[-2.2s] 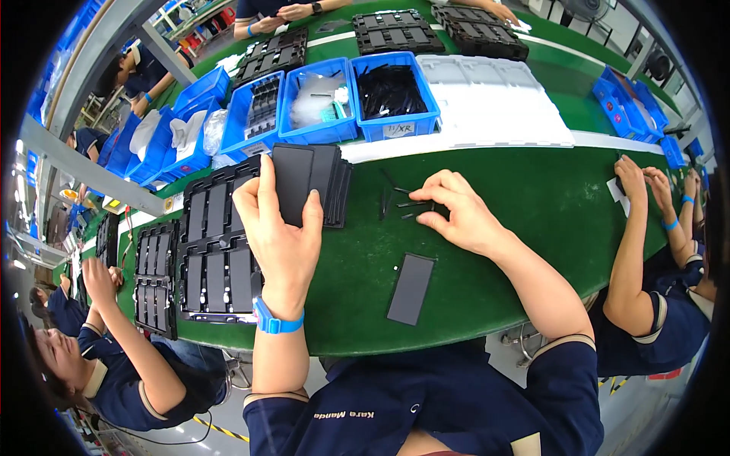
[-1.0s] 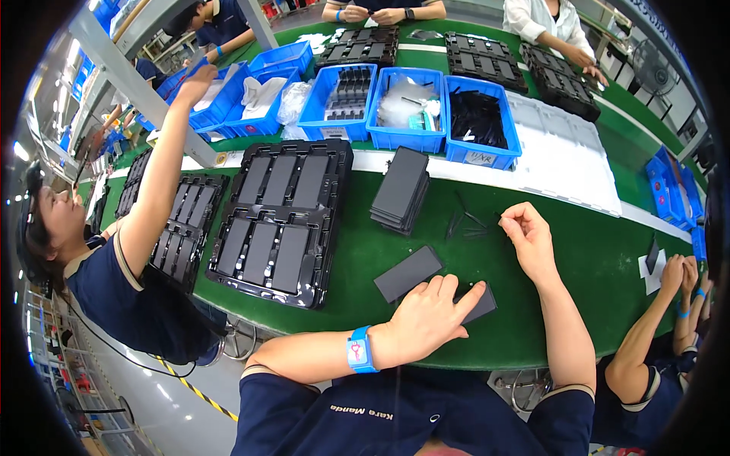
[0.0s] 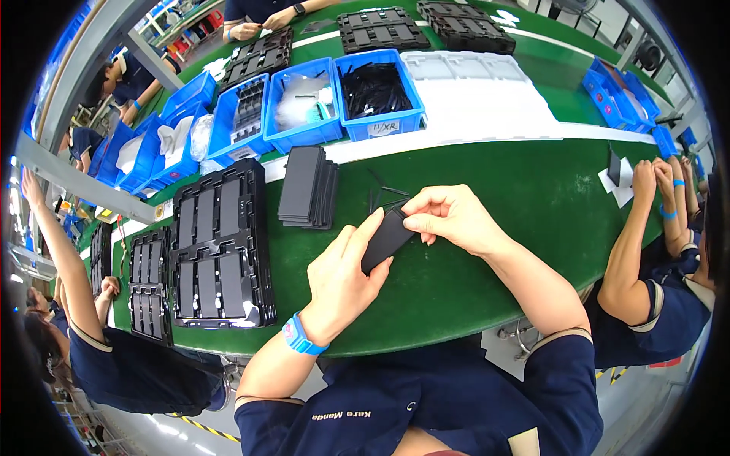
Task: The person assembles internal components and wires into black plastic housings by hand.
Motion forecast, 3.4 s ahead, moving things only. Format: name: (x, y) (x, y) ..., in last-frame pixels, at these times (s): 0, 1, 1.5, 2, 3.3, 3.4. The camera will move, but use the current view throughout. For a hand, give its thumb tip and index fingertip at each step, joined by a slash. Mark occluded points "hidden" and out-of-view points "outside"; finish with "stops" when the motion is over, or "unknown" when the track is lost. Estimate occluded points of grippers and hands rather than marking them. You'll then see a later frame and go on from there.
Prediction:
black rectangular panel: (386, 239) (387, 240) (339, 234) (339, 268) stops
white cloth sheet: (173, 140) (173, 140) (173, 140) (173, 140) (185, 131) (183, 128)
left hand: (381, 260)/(379, 209) (383, 261)/(383, 212) (349, 252)/(327, 207) (318, 275)/(304, 243) (169, 130)/(168, 132) (167, 123)/(172, 124)
right hand: (408, 220)/(403, 214) (405, 223)/(401, 222) (423, 179)/(415, 180) (423, 187)/(419, 190) unknown

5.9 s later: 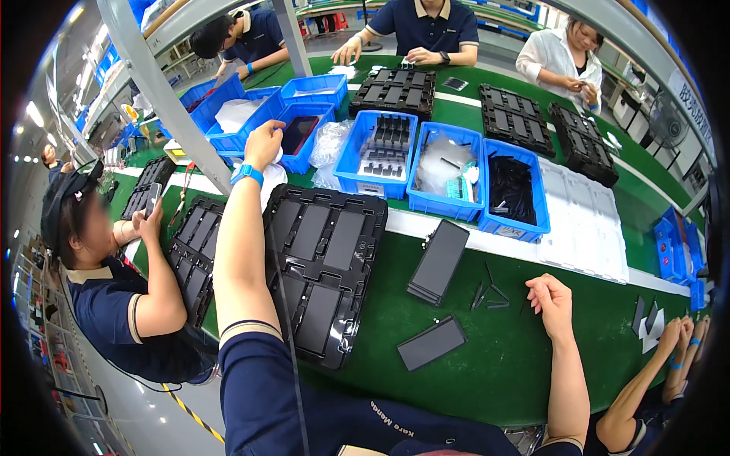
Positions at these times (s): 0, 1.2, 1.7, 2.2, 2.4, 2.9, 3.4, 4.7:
white cloth sheet: (271, 178) (271, 178) (296, 153) (289, 128) (301, 131) (304, 134) (304, 134) (300, 141)
left hand: (277, 133)/(282, 124) (280, 116)/(272, 113) (300, 161)/(290, 138) (287, 128)/(273, 115) (305, 138)/(293, 125) (299, 136)/(294, 140) (303, 134)/(297, 143) (460, 372)/(486, 344)

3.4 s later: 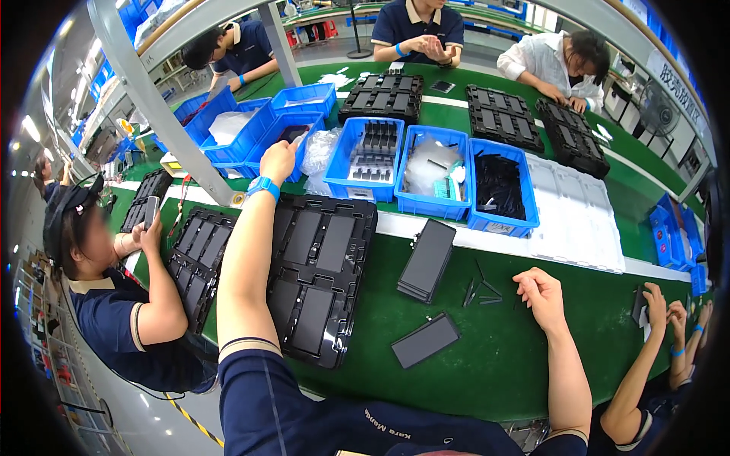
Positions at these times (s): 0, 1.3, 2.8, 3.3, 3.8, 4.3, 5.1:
black rectangular panel: (425, 341) (425, 341) (425, 341) (425, 341) (425, 341) (425, 341) (482, 331)
black rectangular panel: hidden hidden (577, 309) (480, 355) stops
thin black strip: hidden hidden hidden (490, 288) (490, 288) (495, 291) (496, 304)
left hand: (295, 143)/(290, 152) (455, 368)/(480, 339) (473, 388)/(492, 373) (475, 376)/(485, 343) (476, 377)/(486, 339) (476, 370)/(490, 336) (468, 347)/(482, 297)
right hand: (523, 277)/(515, 282) (515, 292)/(509, 279) (572, 324)/(572, 322) (494, 390)/(492, 388) (503, 295)/(503, 293) (502, 302)/(505, 296) (497, 315)/(496, 307)

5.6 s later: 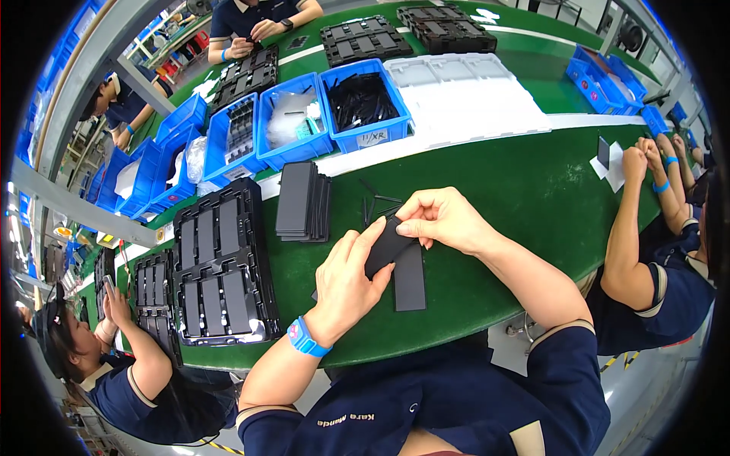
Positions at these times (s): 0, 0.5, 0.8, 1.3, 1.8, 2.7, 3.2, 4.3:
black rectangular panel: (387, 246) (353, 247) (343, 262) (334, 265) (334, 265) (334, 265) (334, 265) hidden
black rectangular panel: (409, 277) (409, 277) (409, 277) (409, 277) (404, 274) (383, 246) (379, 258) (358, 255)
thin black strip: hidden (392, 212) (392, 212) (388, 198) (387, 199) (396, 211) (388, 232) hidden
left hand: (386, 268)/(382, 217) (354, 267)/(342, 221) (345, 281)/(332, 242) (427, 349)/(453, 307) (418, 310)/(407, 256) (373, 267)/(369, 218) (383, 275)/(375, 227) (362, 275)/(351, 225)
right hand: (399, 229)/(399, 222) (407, 195)/(402, 189) (399, 220)/(395, 206) (405, 200)/(410, 194) (407, 202)/(403, 199) (403, 218)/(401, 218) (391, 238)/(392, 238) (416, 210)/(410, 189)

